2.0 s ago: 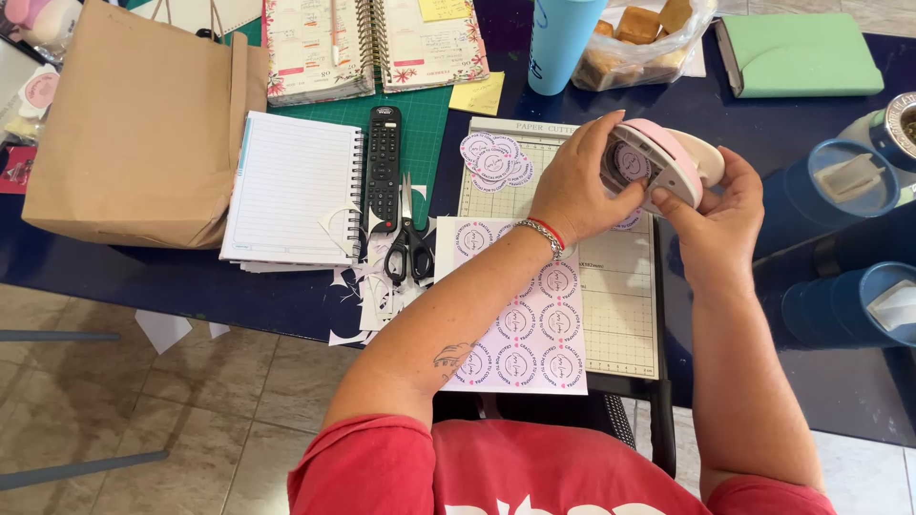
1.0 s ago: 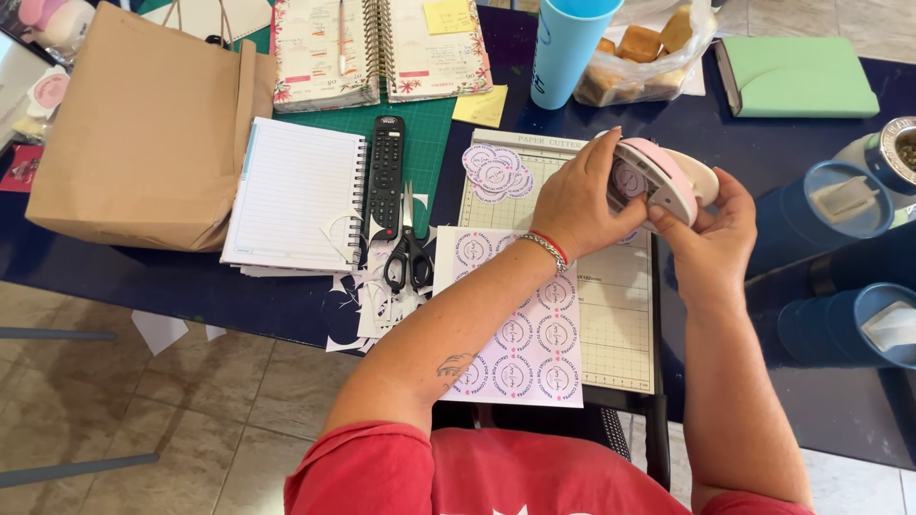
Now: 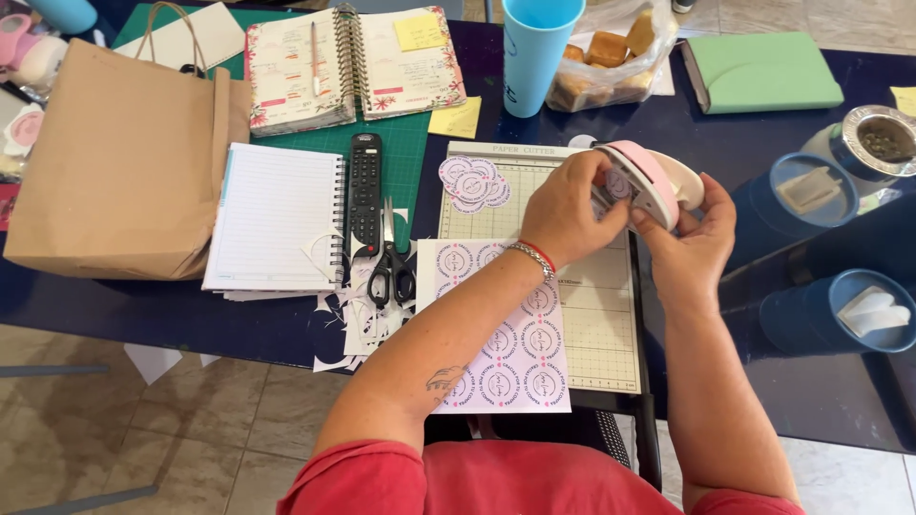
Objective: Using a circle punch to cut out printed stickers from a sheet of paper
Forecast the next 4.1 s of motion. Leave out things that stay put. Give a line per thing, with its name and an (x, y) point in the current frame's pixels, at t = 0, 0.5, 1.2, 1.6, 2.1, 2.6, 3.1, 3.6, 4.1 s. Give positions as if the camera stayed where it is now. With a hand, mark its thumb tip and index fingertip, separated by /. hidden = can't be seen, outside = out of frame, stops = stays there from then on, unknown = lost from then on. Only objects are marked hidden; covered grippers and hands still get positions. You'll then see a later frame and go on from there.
pink and white circle punch: (644, 185) (643, 185) (647, 185) (643, 185) (659, 179) (624, 179) (632, 178) (632, 176) (623, 177)
round cut-out sticker: (617, 183) (615, 185) (624, 183) (619, 186) (588, 186) (577, 186) (610, 179) (613, 180) (565, 179)
left hand: (625, 206)/(605, 166) (623, 206)/(607, 172) (612, 203)/(601, 177) (614, 207)/(603, 174) (593, 188)/(598, 165) (574, 192)/(564, 143) (577, 181)/(586, 144) (576, 174)/(575, 150) (585, 186)/(571, 173)
right hand: (632, 212)/(702, 181) (630, 212)/(698, 181) (642, 211)/(709, 184) (633, 218)/(700, 187) (641, 215)/(724, 185) (615, 213)/(693, 162) (637, 208)/(689, 175) (643, 203)/(690, 180) (623, 203)/(672, 182)

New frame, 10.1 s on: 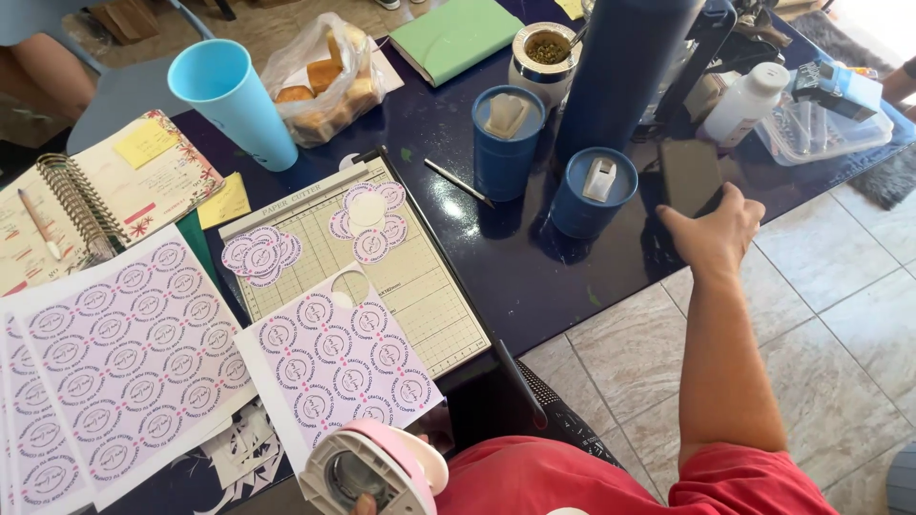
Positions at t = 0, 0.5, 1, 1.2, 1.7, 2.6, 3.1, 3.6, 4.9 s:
pink and white circle punch: hidden (384, 482) (429, 434) (482, 390) (498, 405) (501, 350) (487, 370) (480, 369) (464, 364)
lilac sticker sheet with punched holes: (338, 369) (338, 369) (338, 369) (338, 369) (359, 362) (349, 415) (391, 416) stops
black smartphone: (691, 179) (646, 236) stops
right hand: (663, 207)/(728, 188) (641, 211)/(704, 196) (482, 483)/(448, 407) (495, 438)/(460, 368) (515, 449)/(471, 386) (524, 351)/(487, 317) (504, 364)/(493, 318) (492, 358)/(482, 305) (480, 355)/(470, 308)

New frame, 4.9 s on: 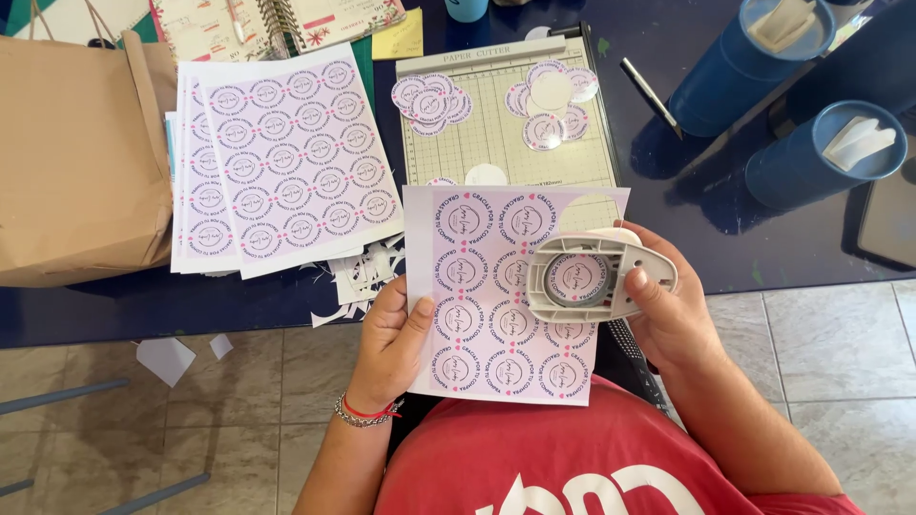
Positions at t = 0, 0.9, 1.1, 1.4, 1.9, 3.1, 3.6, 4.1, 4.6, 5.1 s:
pink and white circle punch: (600, 278) (599, 277) (599, 277) (598, 276) (597, 276) (594, 273) (595, 274) (592, 274) (547, 231) (538, 196)
lilac sticker sheet with punched holes: (508, 293) (507, 292) (507, 292) (506, 291) (504, 290) (502, 287) (500, 286) (496, 288) (442, 219) (442, 139)
left hand: (423, 293)/(437, 283) (421, 294)/(435, 285) (422, 295)/(435, 286) (424, 295)/(437, 284) (421, 294)/(435, 285) (421, 293)/(435, 282) (420, 292)/(433, 278) (384, 291)/(423, 275) (604, 293)/(569, 230) (574, 246)/(530, 197)
right hand: (633, 272)/(621, 226) (631, 271)/(622, 224) (630, 270)/(622, 225) (628, 271)/(622, 226) (627, 270)/(621, 226) (625, 267)/(620, 226) (624, 268)/(621, 226) (624, 268)/(619, 226) (594, 220)/(579, 179) (569, 225)/(557, 217)

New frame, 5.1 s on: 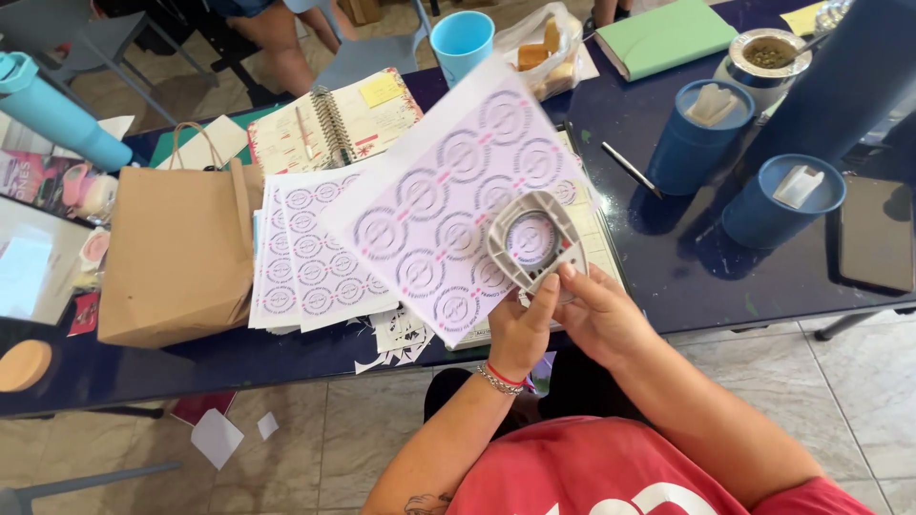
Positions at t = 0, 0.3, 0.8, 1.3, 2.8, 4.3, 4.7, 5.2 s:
pink and white circle punch: (537, 245) (542, 248) (552, 238) (581, 125) (578, 116) (573, 254) (559, 299) (555, 293)
lilac sticker sheet with punched holes: (455, 203) (474, 188) (498, 171) (507, 124) (491, 122) (486, 159) (492, 168) (522, 190)
left hand: (573, 285)/(533, 248) (561, 289)/(531, 248) (559, 273)/(543, 248) (524, 253)/(512, 226) (480, 107)/(453, 88) (471, 234)/(444, 187) (468, 245)/(458, 208) (490, 258)/(498, 230)
right hand: (562, 263)/(554, 260) (553, 274)/(551, 269) (556, 267)/(558, 265) (605, 145)/(628, 121) (598, 146)/(634, 91) (611, 281)/(583, 252) (591, 322)/(567, 293) (572, 329)/(552, 296)

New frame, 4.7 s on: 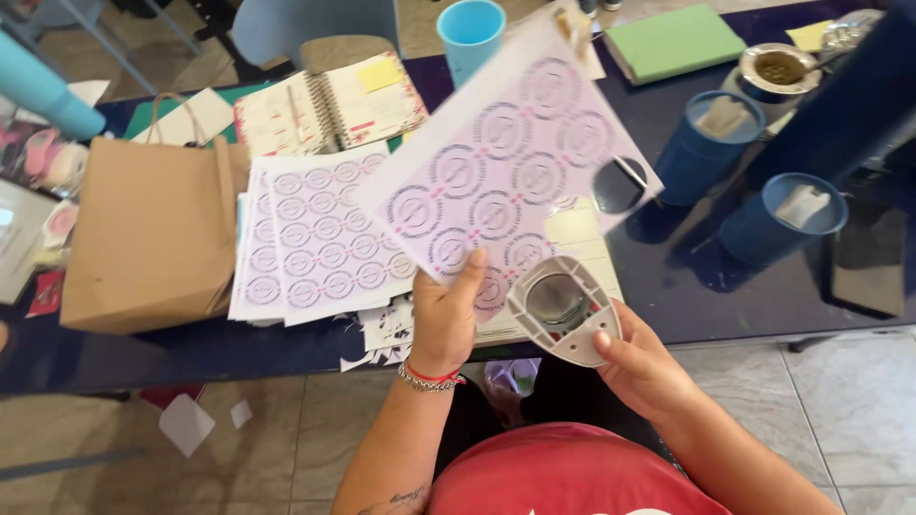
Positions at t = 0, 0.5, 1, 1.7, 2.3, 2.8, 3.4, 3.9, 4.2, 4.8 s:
pink and white circle punch: (564, 310) (561, 304) (567, 302) (567, 303) (568, 307) (566, 306) (568, 307) (569, 309) (566, 287) (559, 258)
lilac sticker sheet with punched holes: (508, 172) (538, 198) (550, 200) (555, 201) (555, 203) (555, 203) (554, 212) (552, 214) (561, 192) (553, 170)
left hand: (478, 252)/(468, 212) (500, 267)/(509, 238) (499, 264)/(514, 254) (500, 267)/(517, 253) (502, 271)/(516, 254) (499, 272)/(514, 256) (505, 268)/(519, 244) (501, 277)/(513, 251) (560, 342)/(537, 274) (568, 303)/(544, 257)
right hand: (598, 338)/(572, 304) (578, 344)/(556, 306) (575, 338)/(570, 301) (570, 336)/(564, 299) (567, 336)/(564, 302) (567, 336)/(566, 303) (571, 339)/(570, 304) (572, 338)/(572, 303) (569, 320)/(571, 290) (563, 285)/(567, 276)

